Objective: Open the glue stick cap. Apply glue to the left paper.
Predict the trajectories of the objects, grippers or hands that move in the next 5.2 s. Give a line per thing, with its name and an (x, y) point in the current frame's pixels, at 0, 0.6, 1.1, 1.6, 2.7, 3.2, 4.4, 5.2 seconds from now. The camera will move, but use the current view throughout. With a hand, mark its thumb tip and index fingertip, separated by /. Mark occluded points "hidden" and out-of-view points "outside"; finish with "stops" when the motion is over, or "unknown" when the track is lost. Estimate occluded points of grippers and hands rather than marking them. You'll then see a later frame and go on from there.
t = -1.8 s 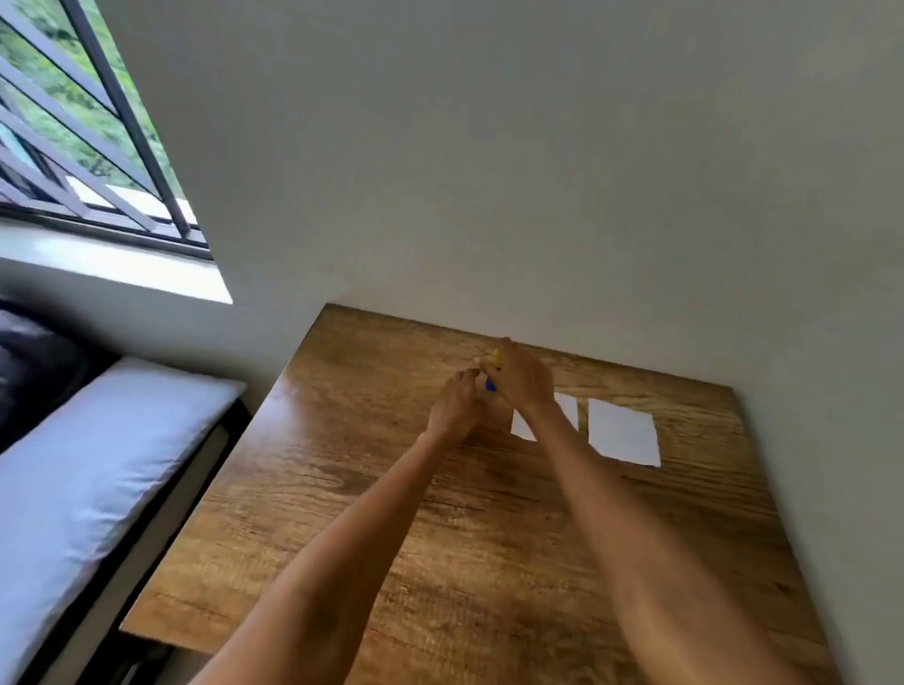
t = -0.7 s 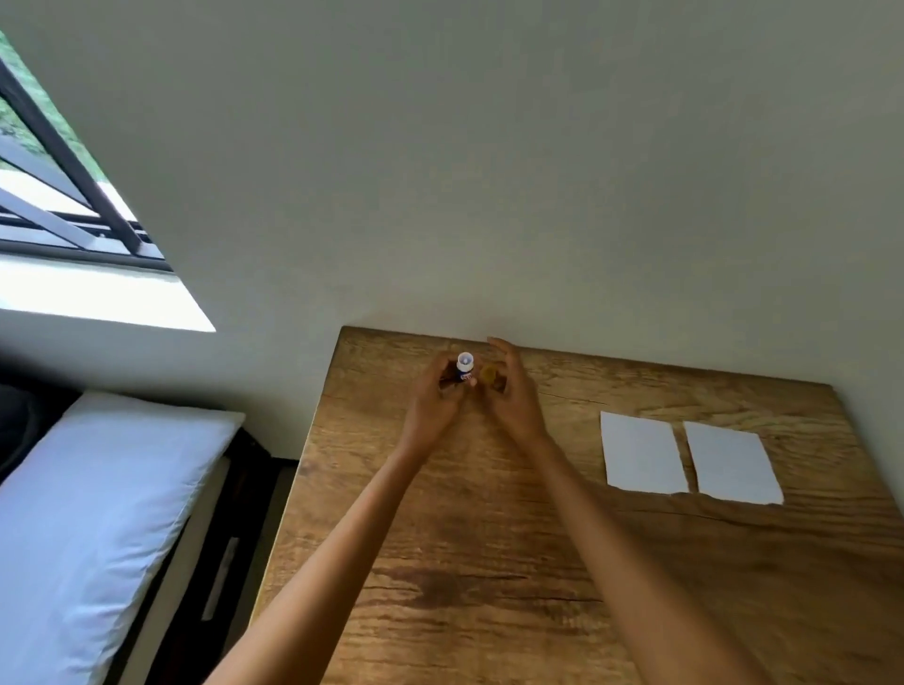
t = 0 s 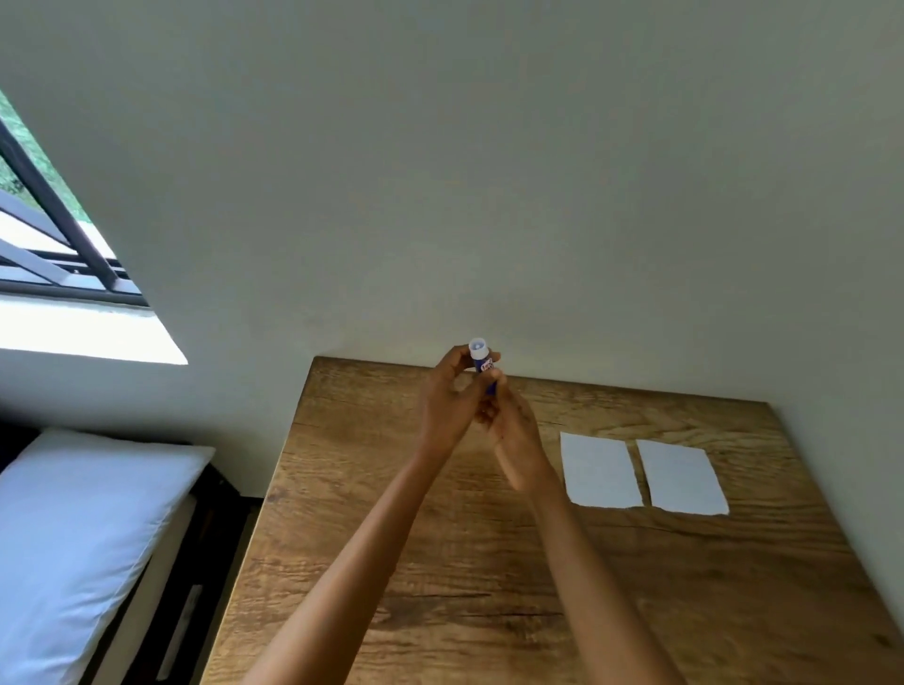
blue glue stick: (483, 363) (616, 420) (667, 429) (687, 437) (691, 463) (670, 449) (668, 459) (675, 456)
left hand: (493, 365)/(493, 351) (624, 436)/(633, 421) (685, 447)/(705, 434) (700, 448)/(754, 447) (693, 472)/(727, 459) (683, 458)/(703, 446) (679, 462)/(693, 445) (682, 457)/(683, 445)
right hand: (497, 379)/(471, 373) (619, 433)/(592, 417) (668, 444)/(644, 423) (674, 451)/(655, 440) (684, 456)/(662, 490) (675, 442)/(630, 434) (681, 467)/(643, 459) (690, 465)/(646, 464)

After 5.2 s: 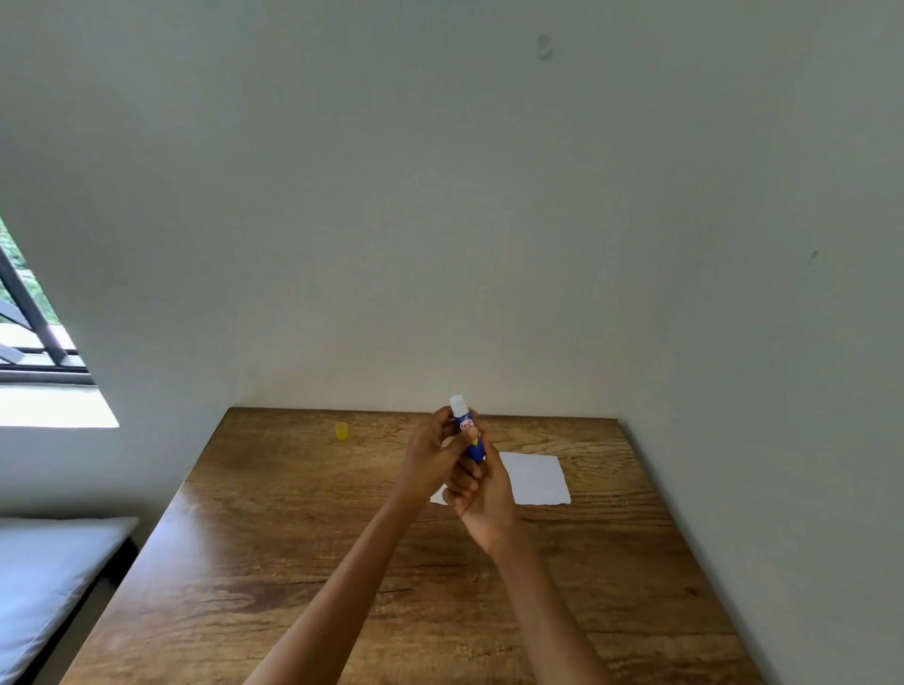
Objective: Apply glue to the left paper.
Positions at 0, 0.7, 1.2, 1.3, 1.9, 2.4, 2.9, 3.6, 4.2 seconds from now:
blue glue stick: (468, 428) (463, 429) (487, 440) (491, 443) (439, 449) (382, 496) (328, 484) (334, 485) (383, 469)
white paper square: (439, 496) (439, 496) (454, 474) (453, 474) (388, 506) (348, 534) (337, 539) (337, 539) (346, 534)
left hand: (470, 427)/(473, 419) (461, 442)/(463, 421) (443, 457)/(420, 433) (440, 454)/(419, 433) (357, 483)/(347, 473) (315, 526)/(299, 505) (318, 565)/(309, 516) stops
right hand: (478, 433)/(450, 438) (470, 446)/(458, 434) (495, 452)/(483, 446) (496, 453)/(483, 449) (452, 451)/(441, 450) (395, 490)/(390, 490) (325, 476)/(333, 473) (324, 482)/(337, 471) (380, 466)/(386, 459)

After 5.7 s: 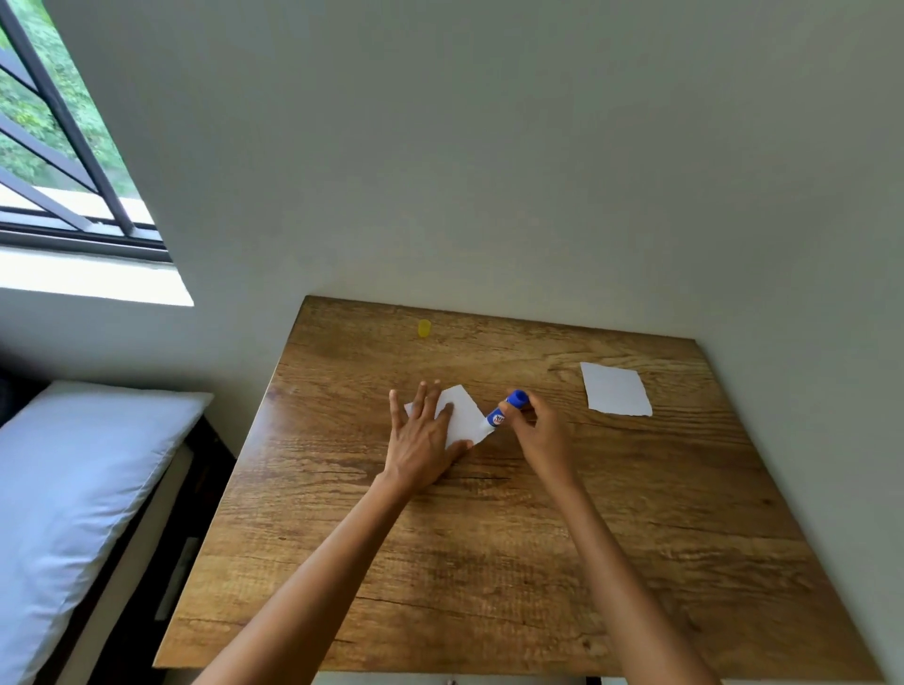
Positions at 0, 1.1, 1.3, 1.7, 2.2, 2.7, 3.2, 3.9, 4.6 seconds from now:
blue glue stick: (504, 411) (516, 373) (508, 369) (498, 367) (509, 397) (514, 395) (528, 401) (545, 385) (515, 368)
white paper square: (459, 415) (480, 413) (481, 413) (481, 413) (481, 413) (481, 413) (480, 415) (486, 412) (492, 413)
left hand: (468, 437)/(450, 396) (481, 421)/(480, 380) (482, 423)/(480, 384) (483, 423)/(479, 383) (482, 427)/(475, 383) (482, 426)/(474, 384) (485, 413)/(470, 383) (490, 428)/(498, 406) (499, 428)/(494, 388)
right hand: (501, 403)/(504, 394) (513, 370)/(519, 359) (503, 366)/(509, 355) (492, 364)/(498, 357) (503, 394)/(511, 383) (508, 392)/(517, 381) (522, 392)/(532, 383) (545, 377)/(553, 366) (508, 362)/(520, 360)

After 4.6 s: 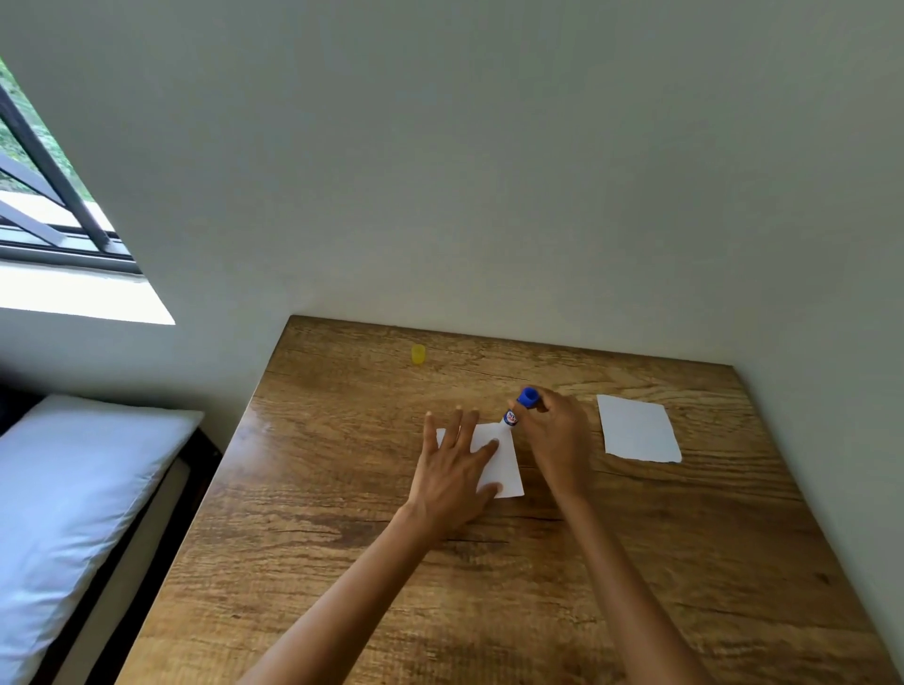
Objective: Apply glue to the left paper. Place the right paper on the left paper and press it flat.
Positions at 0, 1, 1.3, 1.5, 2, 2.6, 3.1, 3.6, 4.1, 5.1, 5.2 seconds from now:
blue glue stick: (520, 407) (537, 475) (546, 441) (478, 396) (383, 354) stops
white paper square: (490, 459) (490, 459) (486, 462) (461, 461) (451, 464) stops
white paper square: (638, 429) (638, 429) (638, 429) (638, 429) (638, 429) (638, 429) (631, 427) (639, 431) (542, 441) (465, 429) (466, 435)
left hand: (499, 479)/(495, 429) (498, 483)/(489, 428) (488, 476)/(478, 434) (440, 443)/(446, 422) (363, 369)/(382, 359) (378, 377)/(375, 363) (596, 430)/(591, 391) (627, 426)/(617, 382) (516, 411)/(508, 393) (435, 397)/(434, 399) (440, 394)/(438, 397)
right hand: (511, 401)/(525, 396) (526, 467)/(542, 451) (553, 430)/(557, 434) (476, 413)/(488, 415) (383, 364)/(377, 362) (388, 374)/(405, 348) (646, 432)/(675, 413) (647, 434)/(672, 419) (569, 436)/(570, 435) (479, 390)/(485, 379) (485, 399)/(485, 404)

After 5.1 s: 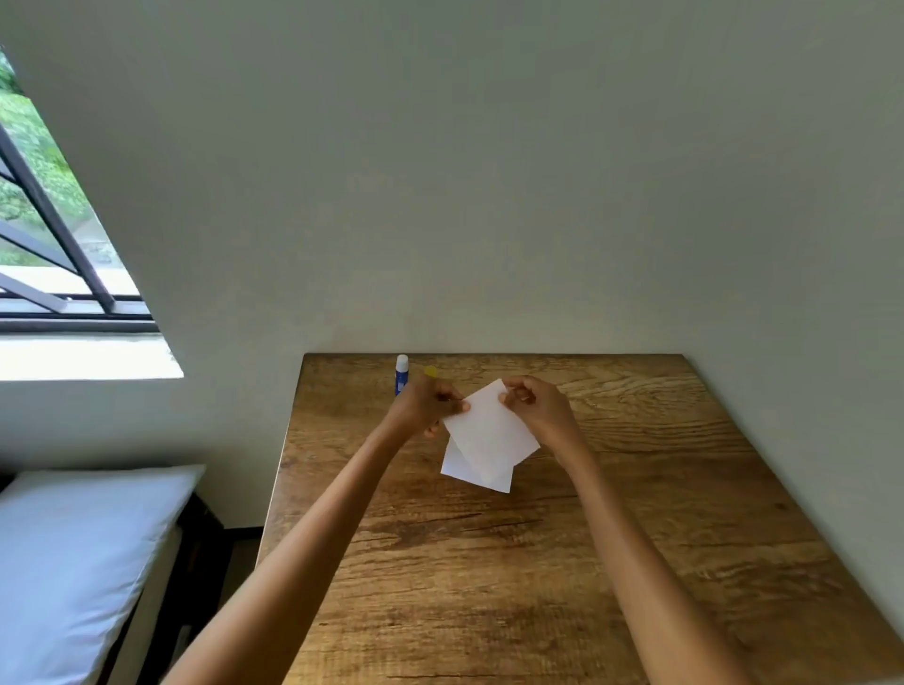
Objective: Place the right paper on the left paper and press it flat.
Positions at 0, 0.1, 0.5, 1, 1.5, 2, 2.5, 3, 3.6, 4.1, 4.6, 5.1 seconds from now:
white paper square: (490, 429) (491, 435) (500, 421) (493, 419) (481, 451) (479, 454) (478, 455) (477, 454) (477, 457) (479, 456) (482, 459) (480, 450)
left hand: (464, 404)/(461, 407) (467, 401)/(464, 405) (453, 424)/(452, 427) (459, 417)/(457, 420) (450, 431)/(445, 428) (447, 431)/(444, 427) (448, 433)/(443, 428) (449, 434)/(444, 428) (449, 430)/(450, 431) (444, 460)/(452, 432) (455, 482)/(453, 442) (459, 432)/(438, 410)
right hand: (502, 392)/(503, 384) (506, 399)/(505, 404) (524, 426)/(525, 426) (532, 424)/(526, 430) (517, 453)/(514, 459) (515, 460)/(514, 467) (512, 462)/(516, 468) (512, 463)/(516, 468) (512, 465)/(516, 468) (512, 464)/(519, 468) (508, 444)/(518, 440) (497, 421)/(502, 423)

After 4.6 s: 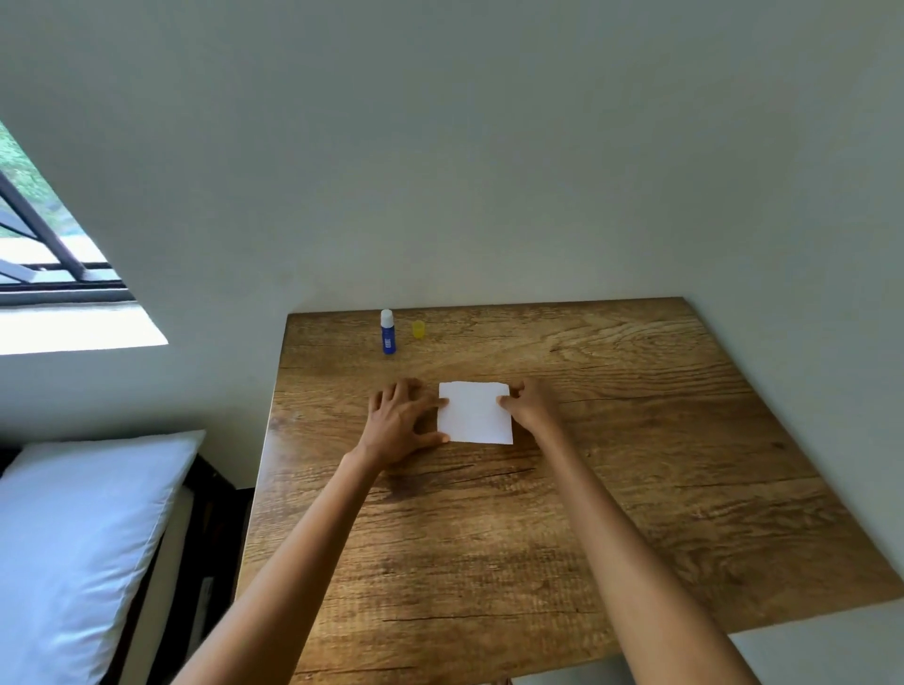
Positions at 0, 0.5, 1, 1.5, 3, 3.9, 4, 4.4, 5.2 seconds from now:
white paper square: (475, 412) (471, 403) (496, 377) (524, 358) (548, 353) (545, 336) (546, 339) (549, 352) (532, 327)
left hand: (446, 436)/(444, 396) (447, 385)/(426, 364) (477, 350)/(477, 349) (504, 316)/(497, 306) (580, 301)/(574, 304) (505, 283)/(507, 285) (523, 282)/(509, 276) (579, 302)/(576, 306) (508, 267)/(515, 267)
right hand: (500, 396)/(511, 392) (486, 373)/(492, 375) (504, 337)/(508, 349) (542, 316)/(538, 325) (575, 313)/(571, 313) (583, 315)/(571, 326) stops

